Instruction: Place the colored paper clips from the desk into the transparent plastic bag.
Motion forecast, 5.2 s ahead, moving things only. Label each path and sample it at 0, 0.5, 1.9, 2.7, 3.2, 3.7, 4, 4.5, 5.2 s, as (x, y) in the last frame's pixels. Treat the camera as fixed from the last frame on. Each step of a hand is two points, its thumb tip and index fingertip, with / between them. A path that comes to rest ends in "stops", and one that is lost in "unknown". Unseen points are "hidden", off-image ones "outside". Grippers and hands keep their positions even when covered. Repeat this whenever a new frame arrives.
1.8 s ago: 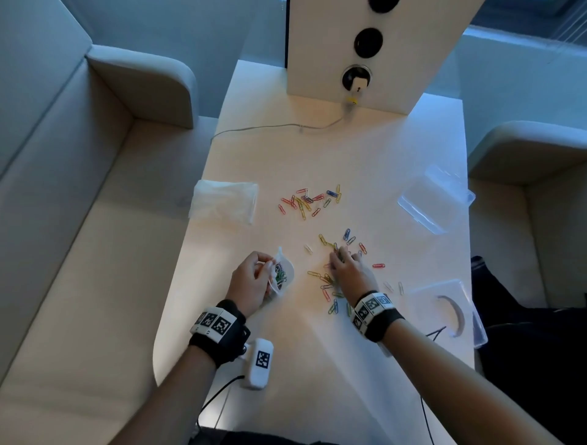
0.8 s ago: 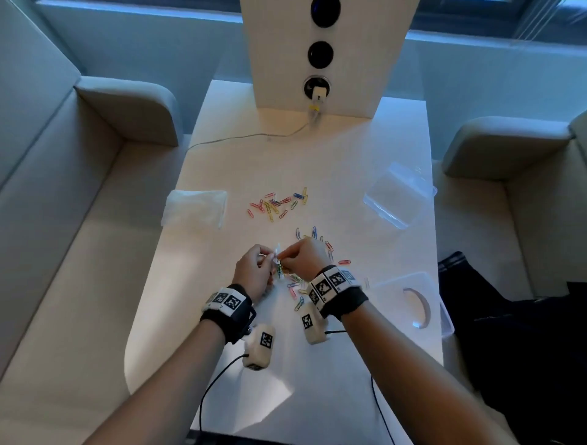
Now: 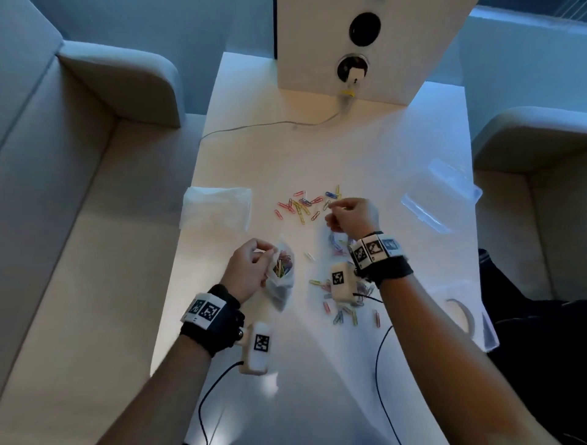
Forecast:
small transparent zip bag: (280, 274) (236, 266) (282, 274) (264, 275) (270, 272) (278, 278) (287, 284) (290, 297) (268, 293)
colored paper clips: (338, 298) (338, 298) (338, 298) (338, 298) (341, 269) (343, 282) (338, 290) (354, 282) (354, 282)
left hand: (272, 251)/(276, 252) (229, 250)/(232, 251) (270, 259)/(272, 262) (250, 261)/(252, 262) (257, 259)/(260, 260) (266, 266)/(270, 267) (275, 274)/(279, 276) (281, 282)/(284, 283) (253, 280)/(258, 280)
right hand: (336, 209)/(330, 208) (287, 195)/(306, 179) (287, 264)/(277, 263) (284, 238)/(288, 208) (309, 255)/(320, 227) (328, 303)/(328, 279) (338, 271)/(334, 269) (293, 289)/(291, 287) (302, 263)/(295, 266)

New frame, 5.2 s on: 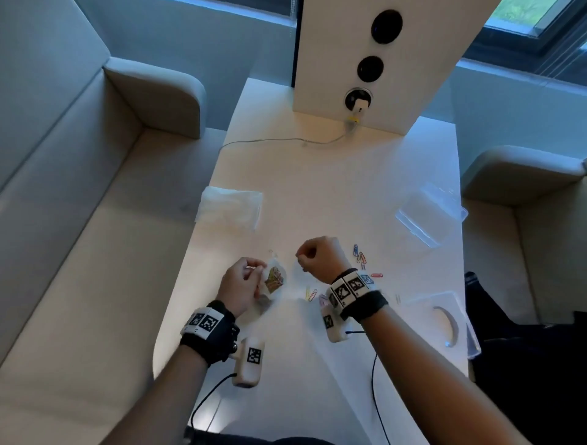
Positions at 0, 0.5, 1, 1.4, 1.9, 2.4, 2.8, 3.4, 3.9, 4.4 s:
small transparent zip bag: (271, 281) (253, 280) (277, 289) (294, 298) (304, 303) (286, 297) (287, 289) (295, 295) (296, 304) (300, 306)
colored paper clips: (341, 280) (342, 277) (340, 295) (338, 301) (330, 299) (341, 308) (335, 299) (340, 300) (332, 302) (337, 304)
left hand: (259, 267)/(264, 268) (241, 268)/(246, 267) (267, 276)/(271, 277) (283, 286)/(288, 287) (294, 285)/(297, 289) (275, 282)/(278, 281) (277, 276)/(280, 276) (286, 284)/(290, 285) (287, 292)/(290, 294) (290, 293)/(294, 294)
right hand: (304, 256)/(298, 259) (295, 279)/(295, 253) (341, 315)/(333, 299) (351, 294)/(348, 289) (302, 292)/(300, 292) (356, 255)/(349, 242) (352, 298)/(353, 269) (346, 325)/(353, 291) (344, 312)/(341, 301) (344, 295)/(345, 287)

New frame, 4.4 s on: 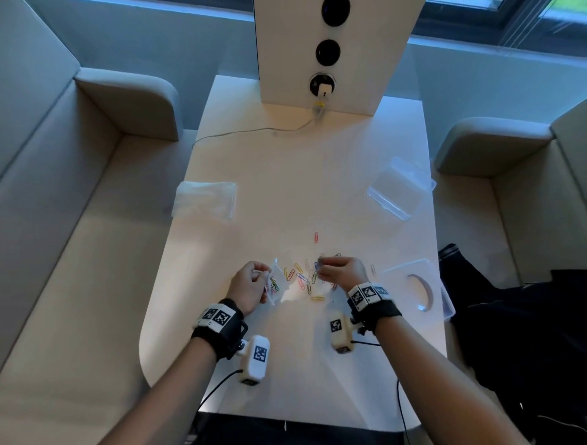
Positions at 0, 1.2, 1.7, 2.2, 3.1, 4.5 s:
small transparent zip bag: (275, 283) (269, 276) (266, 275) (267, 279) (269, 280) (248, 281)
left hand: (265, 271)/(269, 272) (259, 266)/(262, 266) (255, 266)/(259, 266) (254, 268)/(258, 269) (258, 269)/(261, 271) (233, 270)/(236, 269)
right hand: (318, 270)/(319, 262) (319, 251)/(340, 237) (306, 290)/(308, 267) (297, 292)/(312, 268) (307, 257)/(305, 254) (302, 292)/(305, 265)

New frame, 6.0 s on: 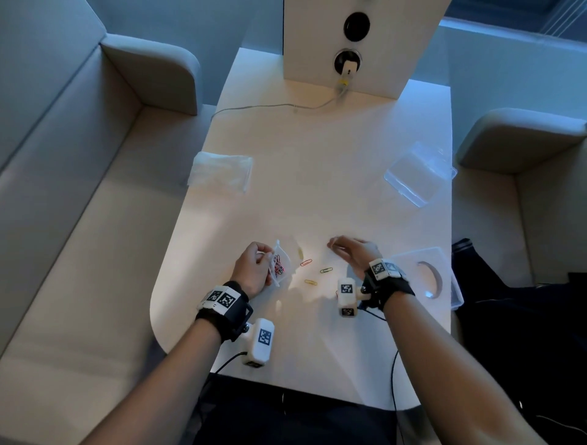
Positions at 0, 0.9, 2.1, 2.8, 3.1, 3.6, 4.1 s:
small transparent zip bag: (280, 264) (268, 260) (274, 271) (276, 277) (279, 278) (279, 275) (284, 272)
colored paper clips: (313, 270) (269, 260) (335, 283) (331, 292) (331, 291) (334, 293) (285, 271)
left hand: (267, 252)/(270, 254) (256, 247)/(259, 248) (262, 258)/(265, 259) (263, 264)/(267, 265) (265, 265)/(269, 266) (266, 262)/(270, 264) (274, 261)/(278, 264)
right hand: (334, 243)/(333, 242) (299, 275)/(293, 253) (339, 294)/(336, 265) (353, 313)/(353, 307) (348, 279)/(344, 281) (350, 262)/(354, 260) (293, 267)/(287, 264)

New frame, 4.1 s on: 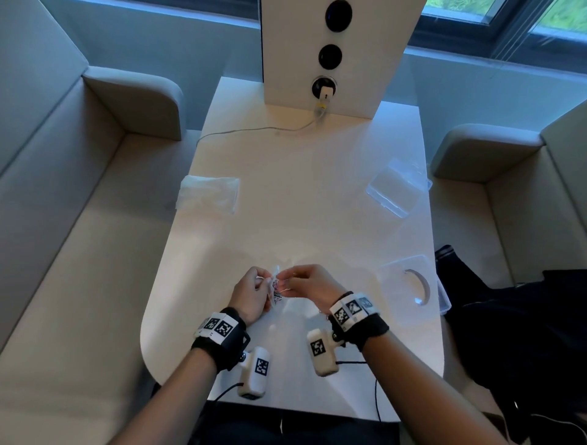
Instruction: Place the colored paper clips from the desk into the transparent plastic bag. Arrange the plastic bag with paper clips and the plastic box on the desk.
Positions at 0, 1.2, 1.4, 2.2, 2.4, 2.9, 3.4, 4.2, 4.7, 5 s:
small transparent zip bag: (277, 289) (277, 293) (276, 296) (292, 294) (291, 291) (290, 289) (281, 283) (272, 280) (277, 271) (250, 275)
colored paper clips: (278, 288) (277, 294) (276, 297) (291, 294) (290, 291) (291, 292) (282, 283) (272, 284) (277, 274) (251, 280)
left hand: (266, 279)/(270, 281) (264, 281)/(267, 282) (264, 284)/(267, 285) (281, 280)/(284, 283) (279, 276)/(282, 278) (285, 270)/(288, 271) (277, 265)/(284, 266) (290, 256)/(287, 257) (253, 250)/(252, 252) (230, 247)/(230, 245)
right hand: (286, 284)/(279, 281) (340, 327)/(335, 326) (332, 302)/(325, 302) (342, 291)/(345, 295) (323, 289)/(325, 293) (291, 275)/(291, 272) (294, 269)/(292, 266) (290, 260)/(290, 266) (300, 253)/(300, 257) (281, 256)/(279, 256)

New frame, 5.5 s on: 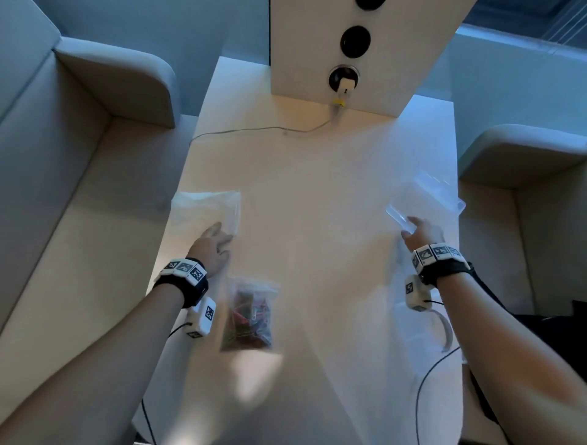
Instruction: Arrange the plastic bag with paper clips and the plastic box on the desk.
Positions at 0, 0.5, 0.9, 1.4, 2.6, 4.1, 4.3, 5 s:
stack of empty plastic bags: (206, 212) (226, 213) (315, 272) (342, 325) (341, 326) (324, 340) (324, 340) (337, 338)
clear plastic box: (426, 204) (352, 247) (338, 312) (343, 340) (343, 340) (327, 345) (327, 340) (339, 336)
clear box lid with handle: (429, 328) (429, 328) (429, 328) (429, 328) (427, 328) (331, 327) (331, 324) (340, 323)
left hand: (223, 253)/(228, 239) (225, 231)/(220, 220) (308, 287)/(306, 280) (325, 346)/(331, 344) (331, 327)/(323, 324) (298, 330)/(294, 315) (301, 326)/(296, 312) (316, 330)/(304, 312)
right hand: (407, 232)/(410, 217) (346, 279)/(341, 274) (345, 343)/(332, 339) (368, 372)/(375, 331) (427, 345)/(473, 336) (351, 334)/(366, 321) (361, 334)/(370, 330) (373, 313)/(376, 311)

